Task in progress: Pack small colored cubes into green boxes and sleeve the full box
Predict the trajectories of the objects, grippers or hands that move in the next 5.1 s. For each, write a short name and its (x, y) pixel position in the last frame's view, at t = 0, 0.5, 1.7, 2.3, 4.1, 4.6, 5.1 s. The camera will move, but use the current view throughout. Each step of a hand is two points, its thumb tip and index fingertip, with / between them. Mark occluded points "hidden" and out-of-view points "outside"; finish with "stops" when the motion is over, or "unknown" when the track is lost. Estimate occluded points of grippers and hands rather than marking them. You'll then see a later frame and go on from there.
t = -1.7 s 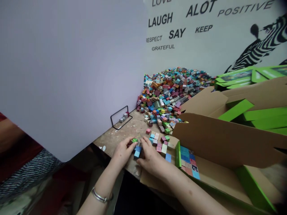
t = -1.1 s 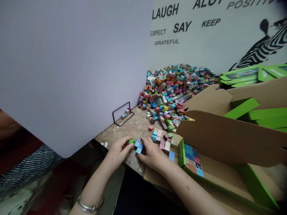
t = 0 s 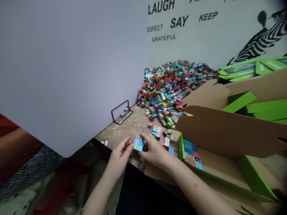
green patterned cube: (135, 147) hidden hidden hidden (216, 159) stops
block of blue and grey cubes: (139, 143) (147, 149) (169, 149) (209, 151) stops
left hand: (134, 146)/(131, 137) (149, 146)/(144, 139) (171, 154)/(169, 143) (162, 157)/(163, 152) (155, 144)/(156, 133) (154, 133)/(159, 129) (157, 134)/(165, 122)
right hand: (142, 153)/(139, 135) (151, 162)/(148, 137) (175, 158)/(170, 135) (217, 158)/(207, 145) unknown

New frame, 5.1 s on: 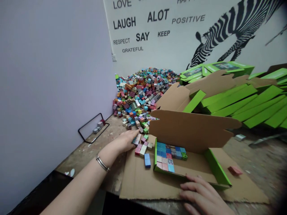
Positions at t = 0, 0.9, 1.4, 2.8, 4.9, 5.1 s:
block of light blue and peach cubes: (136, 139) (181, 163) (202, 156) (191, 154) hidden hidden
pair of red-pink cubes: (139, 149) (139, 149) (139, 149) (139, 149) (132, 147) (151, 143)
left hand: (133, 145)/(140, 130) (176, 166)/(171, 143) (208, 186)/(190, 151) (207, 185)/(189, 156) unknown

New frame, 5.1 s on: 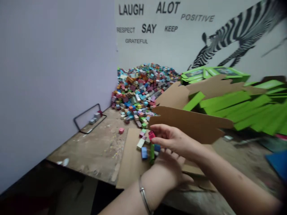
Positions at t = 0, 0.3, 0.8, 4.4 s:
pair of red-pink cubes: (152, 136) (201, 149) hidden hidden
left hand: (194, 180)/(184, 152) (193, 179)/(186, 150) (193, 180)/(186, 150) (115, 111)/(116, 108)
right hand: (153, 140)/(149, 129) (204, 154)/(196, 141) (199, 154)/(195, 152) unknown

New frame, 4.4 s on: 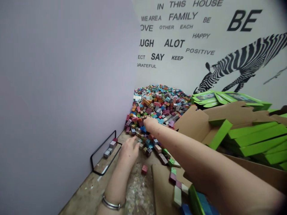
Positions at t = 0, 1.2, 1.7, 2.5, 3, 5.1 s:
block of grey-green cubes: hidden hidden (157, 164) outside outside hidden
left hand: (138, 143)/(137, 137) (138, 143)/(140, 140) (162, 165)/(157, 155) outside outside outside/(167, 204)

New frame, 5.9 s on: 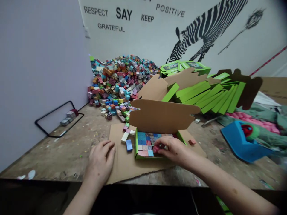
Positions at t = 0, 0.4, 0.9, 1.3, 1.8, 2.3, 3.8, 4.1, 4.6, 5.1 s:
green patterned cube: (127, 125) (127, 125) (123, 131) (119, 136) (112, 144) (128, 147) (117, 143) stops
magenta cube: (125, 128) (125, 128) (122, 131) (118, 134) (112, 139) (141, 143) (161, 150) stops
left hand: (115, 148)/(115, 144) (115, 148)/(115, 145) (113, 148)/(115, 143) (112, 149)/(115, 143) (115, 150)/(108, 136) (127, 152)/(128, 142) (156, 163)/(160, 151) (156, 164)/(160, 151) (159, 164)/(156, 154) (159, 163)/(159, 152)
right hand: (159, 150)/(156, 148) (157, 152)/(155, 149) (126, 138)/(121, 136) (119, 137)/(115, 134) (114, 136)/(109, 134) (144, 140)/(138, 136) (164, 146)/(158, 148) (163, 153)/(159, 148) (157, 150)/(156, 151) (168, 149)/(168, 150)

